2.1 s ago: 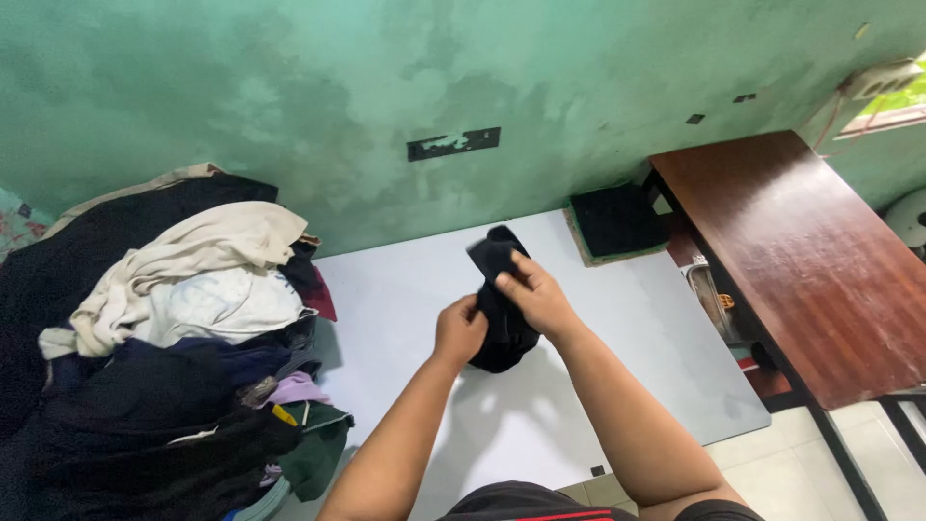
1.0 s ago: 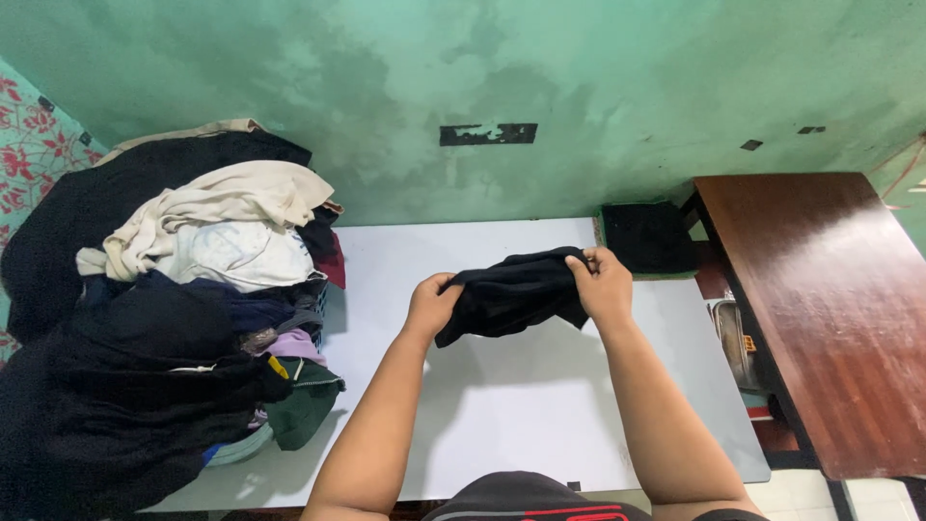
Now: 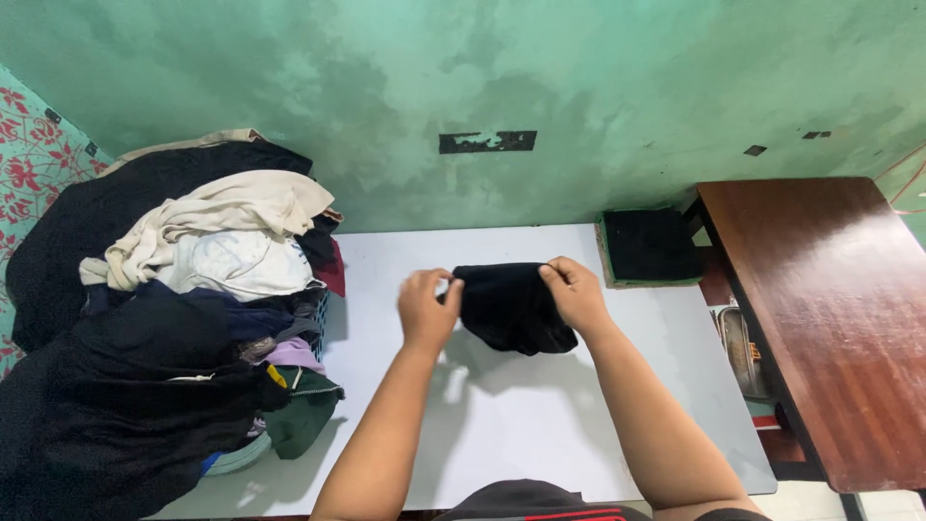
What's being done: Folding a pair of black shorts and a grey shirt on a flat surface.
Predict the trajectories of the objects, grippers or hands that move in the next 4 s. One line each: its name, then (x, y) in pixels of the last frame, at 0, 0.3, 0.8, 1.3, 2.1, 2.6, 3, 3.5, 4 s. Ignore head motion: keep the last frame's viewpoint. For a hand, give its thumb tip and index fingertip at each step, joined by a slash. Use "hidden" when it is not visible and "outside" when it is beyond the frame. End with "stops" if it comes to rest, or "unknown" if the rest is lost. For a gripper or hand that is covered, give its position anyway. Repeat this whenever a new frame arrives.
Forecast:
black shorts: (514, 305) (518, 332) (495, 346) (443, 338) (452, 342) (453, 336) (457, 355) (481, 315) (484, 290)
left hand: (459, 285)/(448, 278) (512, 313)/(503, 304) (473, 278)/(479, 287) (426, 266)/(435, 272) (454, 298)/(453, 301) (438, 288)/(439, 285) (471, 315)/(466, 287) (417, 277)/(421, 269) (456, 253)/(466, 256)
right hand: (546, 267)/(548, 269) (513, 283)/(514, 287) (515, 301)/(528, 295) (497, 301)/(499, 300) (452, 321)/(448, 317) (489, 318)/(487, 303) (487, 302)/(483, 293) (574, 269)/(563, 257) (533, 296)/(546, 282)

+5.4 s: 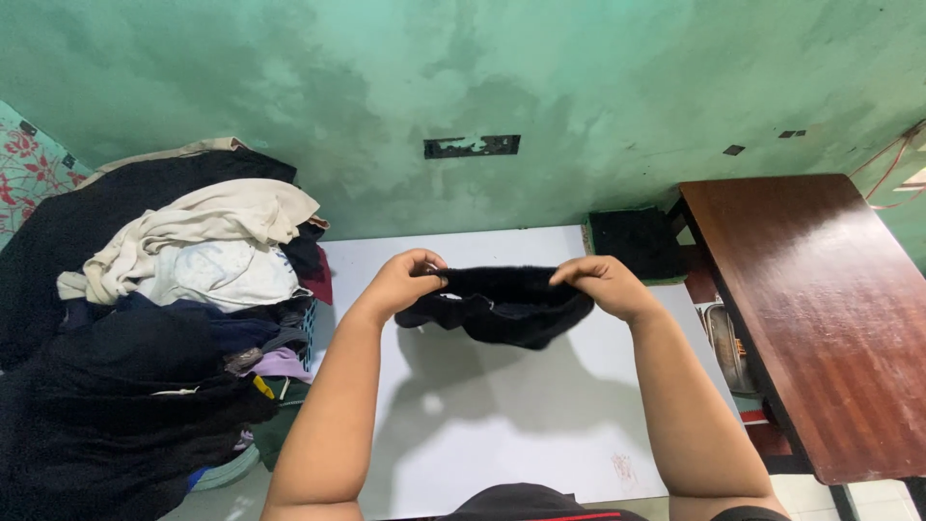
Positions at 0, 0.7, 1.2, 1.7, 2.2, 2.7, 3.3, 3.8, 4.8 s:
black shorts: (499, 304) (465, 316) (455, 313) (472, 312) (491, 221) (477, 304) (478, 322) (478, 336) (487, 349)
left hand: (437, 283)/(441, 268) (407, 283)/(411, 272) (406, 283)/(394, 267) (419, 284)/(422, 248) (424, 199)/(418, 187) (409, 323)/(410, 303) (448, 372)/(436, 368) (415, 352)/(382, 345) (430, 309)/(419, 308)
right hand: (571, 286)/(560, 281) (540, 293)/(548, 290) (539, 277)/(537, 261) (546, 281)/(547, 255) (572, 217)/(574, 200) (507, 352)/(507, 334) (548, 362)/(563, 374) (525, 303)/(520, 285) (530, 295)/(529, 268)

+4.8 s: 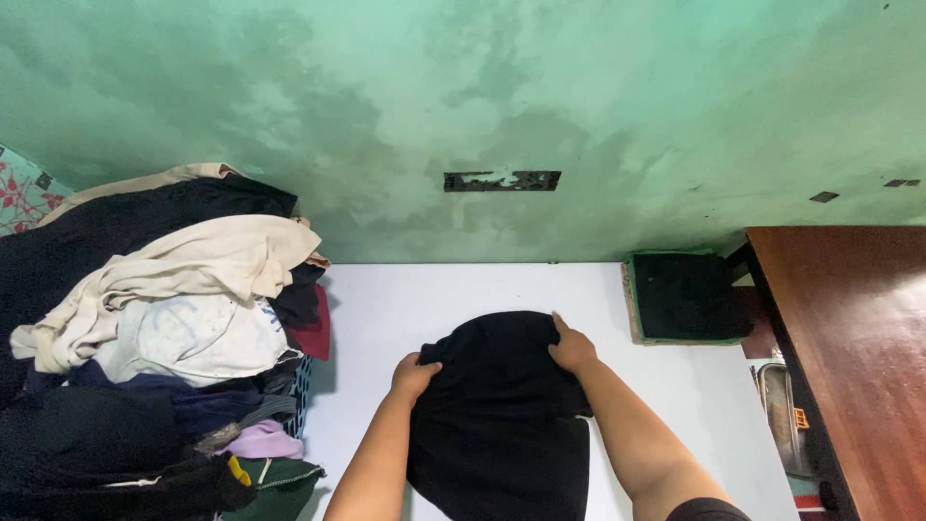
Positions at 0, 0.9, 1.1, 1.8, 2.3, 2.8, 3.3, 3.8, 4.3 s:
black shorts: (501, 411) (500, 412) (500, 415) (499, 414) (491, 400) (490, 406) (489, 403) (492, 405) (489, 394)
left hand: (439, 363)/(427, 356) (432, 357)/(427, 346) (430, 356)/(424, 345) (429, 351)/(423, 338) (426, 391)/(423, 373) (410, 422)/(395, 401) (411, 437)/(393, 422) (412, 436)/(399, 417) (403, 443)/(408, 435)
right hand: (553, 348)/(553, 315) (557, 334)/(553, 318) (563, 337)/(551, 321) (567, 321)/(565, 308) (539, 364)/(546, 344) (526, 406)/(547, 375) (535, 411)/(552, 382) (559, 410)/(569, 397) outside/(553, 479)

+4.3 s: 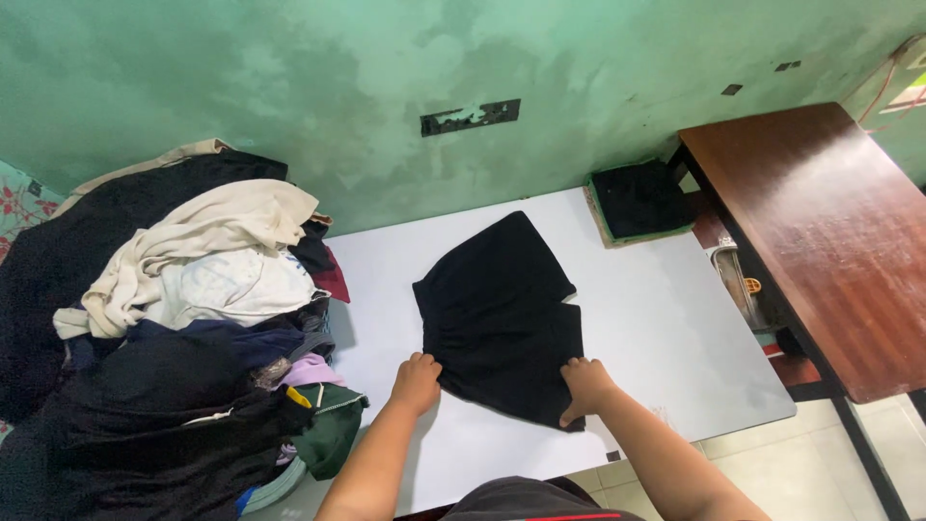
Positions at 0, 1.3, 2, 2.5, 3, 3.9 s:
black shorts: (501, 321) (494, 310) (495, 300) (492, 299) (494, 296) (494, 305)
left hand: (434, 383)/(437, 376) (472, 344)/(434, 310) (474, 322)/(433, 290) (456, 317)/(422, 287) (460, 368)/(436, 335) (441, 381)/(451, 366)
right hand: (564, 424)/(570, 380) (542, 297)/(540, 286) (513, 275)/(515, 246) (524, 279)/(532, 252) (562, 324)/(568, 289) (586, 358)/(588, 351)

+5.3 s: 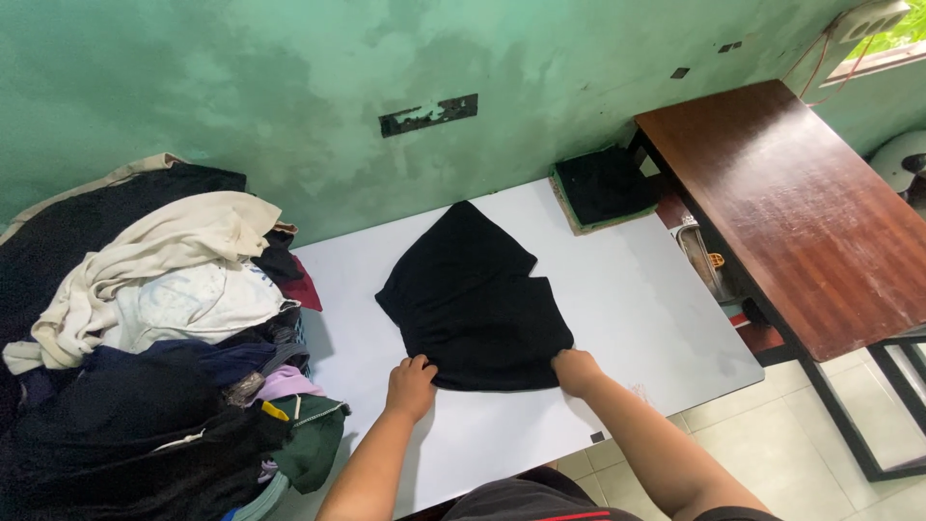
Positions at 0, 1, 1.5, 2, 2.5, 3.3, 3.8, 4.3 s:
black shorts: (473, 305) (470, 308) (495, 335) (479, 325) (480, 325) (473, 239) (491, 286) (480, 296)
left hand: (427, 383)/(434, 368) (434, 381)/(439, 373) (461, 394)/(462, 388) (421, 362)/(414, 361) (430, 356)/(417, 349) (413, 266)/(404, 259) (409, 263)/(405, 245) (423, 353)/(424, 346)
right hand: (563, 383)/(562, 375) (560, 363)/(560, 344) (576, 307)/(573, 300) (483, 251)/(479, 245) (482, 259)/(469, 259) (553, 212)/(554, 205) (566, 235)/(568, 228) (571, 314)/(560, 314)

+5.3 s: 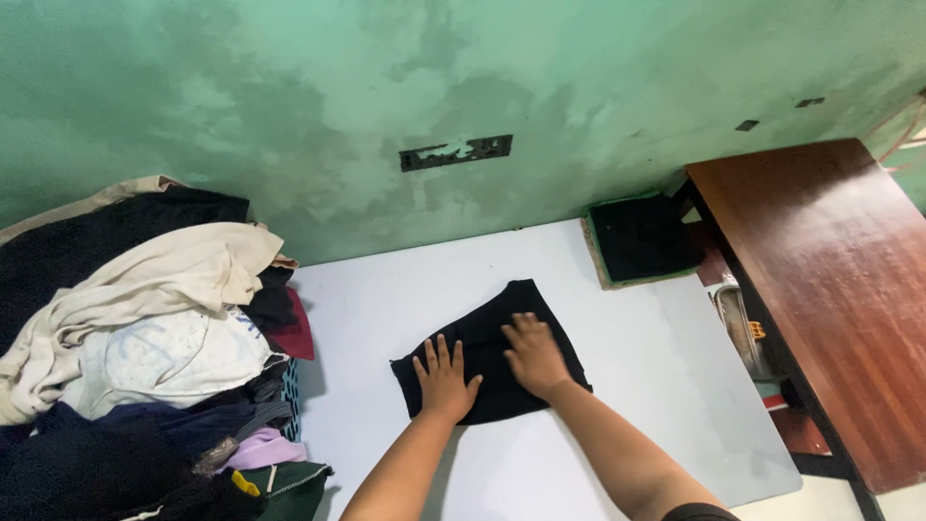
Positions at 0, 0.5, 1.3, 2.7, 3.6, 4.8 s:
black shorts: (491, 362) (491, 362) (499, 371) (526, 376) (503, 343) (491, 345)
left hand: (480, 377)/(460, 340) (466, 374)/(443, 335) (464, 386)/(433, 346) (474, 386)/(478, 372) (426, 322)/(426, 317) (488, 432)/(490, 390)
right hand: (508, 352)/(508, 324) (533, 329)/(546, 304) (539, 312)/(533, 303) (511, 379)/(529, 344) (508, 364)/(527, 326) (537, 391)/(533, 358)

